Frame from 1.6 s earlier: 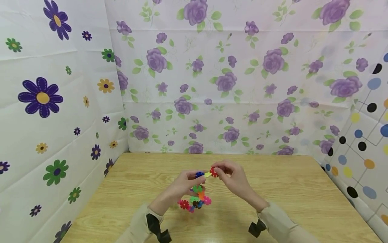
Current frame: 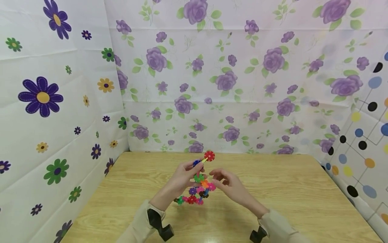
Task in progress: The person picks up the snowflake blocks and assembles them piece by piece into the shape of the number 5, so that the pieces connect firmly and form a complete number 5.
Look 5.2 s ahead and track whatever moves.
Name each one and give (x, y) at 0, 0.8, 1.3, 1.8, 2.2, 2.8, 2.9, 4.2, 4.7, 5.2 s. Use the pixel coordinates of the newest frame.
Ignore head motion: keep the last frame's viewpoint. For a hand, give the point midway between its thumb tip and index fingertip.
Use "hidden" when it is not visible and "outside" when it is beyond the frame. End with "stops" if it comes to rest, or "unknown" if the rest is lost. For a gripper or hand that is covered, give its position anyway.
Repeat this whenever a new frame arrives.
multicolored snowflake block assembly: (204, 184) (206, 180) (206, 176) (204, 172) (204, 170) (202, 168) (202, 168) (207, 163) stops
short brown, green and pink block chain: (181, 200) (183, 199) (186, 199) (189, 200) (194, 201) (196, 199) (196, 198) (201, 195) stops
left hand: (202, 164) (201, 159) (198, 157) (195, 154) (194, 154) (191, 157) (190, 157) (191, 176) (203, 195) (203, 193)
right hand: (209, 175) (206, 182) (204, 186) (206, 183) (208, 181) (210, 178) (210, 178) (214, 173) stops

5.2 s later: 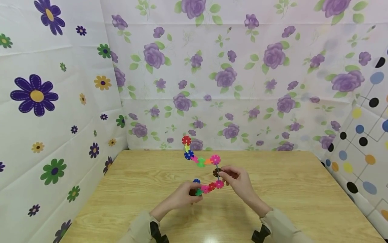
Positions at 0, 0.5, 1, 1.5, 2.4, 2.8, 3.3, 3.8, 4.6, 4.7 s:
multicolored snowflake block assembly: (208, 161) (208, 166) (211, 165) (214, 165) (215, 165) (214, 168) (212, 170) (209, 172) (203, 171) (202, 172)
short brown, green and pink block chain: (199, 192) (199, 191) (202, 192) (202, 191) (202, 193) (200, 194) (197, 194) (197, 196) (193, 196) (193, 197)
left hand: (202, 191) (202, 189) (206, 191) (207, 190) (190, 158) (192, 151) (192, 153) (192, 155) (185, 154) (184, 154)
right hand: (216, 171) (217, 175) (219, 175) (221, 174) (221, 175) (220, 177) (217, 179) (215, 183) (209, 180) (208, 182)

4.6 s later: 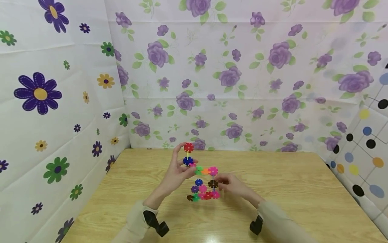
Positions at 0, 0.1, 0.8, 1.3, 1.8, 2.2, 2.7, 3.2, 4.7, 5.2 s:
multicolored snowflake block assembly: (206, 171) (205, 172) (206, 174) (207, 174) (209, 175) (212, 178) (215, 180) (217, 182) (217, 185) (219, 189)
short brown, green and pink block chain: (196, 197) (196, 198) (195, 200) (194, 198) (196, 200) (197, 202) (197, 204) (201, 203) (207, 211) (204, 216)
pink snowflake block: (202, 189) (202, 189) hidden hidden (214, 170) (214, 155) (212, 149) (210, 151) (207, 161) (210, 162)
left hand: (188, 154) (187, 154) (188, 155) (189, 153) (192, 154) (195, 154) (199, 155) (200, 152) (203, 159) (205, 162)
right hand: (212, 181) (211, 182) (214, 190) (211, 188) (213, 168) (212, 153) (210, 149) (208, 151) (207, 159) (208, 161)

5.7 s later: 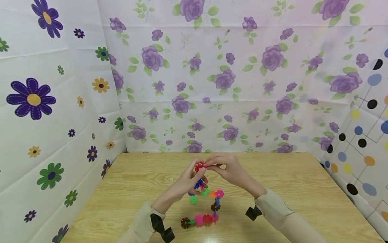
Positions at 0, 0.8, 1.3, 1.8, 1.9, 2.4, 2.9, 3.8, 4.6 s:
pink snowflake block: (206, 165) (208, 170) (208, 170) (207, 170) (206, 169) (201, 169) (196, 167) (204, 169) (208, 172)
light green snowflake block: (193, 200) (193, 200) (193, 200) (193, 200) (193, 200) (193, 200) (193, 200) hidden (220, 167)
left hand: (204, 164) (205, 168) (206, 169) (204, 168) (203, 168) (199, 168) (194, 168) (202, 168) (206, 169)
right hand: (204, 166) (211, 171) (218, 205) (216, 217) (216, 216) (209, 191) (194, 194) (208, 188) (217, 164)

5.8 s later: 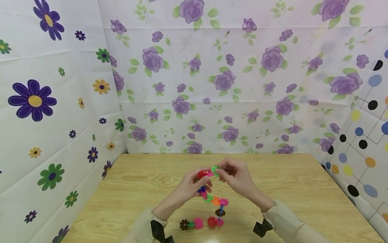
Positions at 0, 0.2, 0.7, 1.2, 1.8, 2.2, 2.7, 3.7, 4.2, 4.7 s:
multicolored snowflake block assembly: (216, 201) (216, 201) (215, 203) (213, 204) (211, 205) (206, 206) (206, 206) (212, 201) stops
light green snowflake block: (215, 170) (216, 171) (214, 170) (211, 170) (204, 169) (201, 169) (202, 168) (212, 168) stops
purple snowflake block: hidden hidden hidden (191, 195) hidden hidden hidden hidden (215, 188) (218, 175)
left hand: (209, 171) (209, 171) (206, 171) (209, 170) (202, 169) (198, 169) (198, 170) (208, 166) stops
right hand: (213, 169) (214, 169) (213, 167) (211, 165) (201, 179) (194, 185) (196, 194) (208, 195) (209, 185) (215, 172)

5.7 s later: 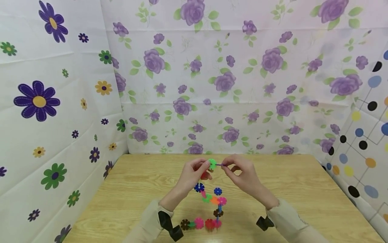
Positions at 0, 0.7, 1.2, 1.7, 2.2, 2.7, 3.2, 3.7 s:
light green snowflake block: (212, 164) (213, 165) (209, 164) (206, 163) (203, 163) stops
purple snowflake block: (220, 165) (219, 166) (217, 165) (215, 164) (212, 163) stops
blue snowflake block: (218, 191) (218, 191) (218, 191) (218, 191) (218, 191) (218, 191) (217, 190) (220, 182)
right hand: (219, 166) (218, 167) (216, 166) (216, 170) (216, 186) (215, 189) (215, 187) (217, 180)

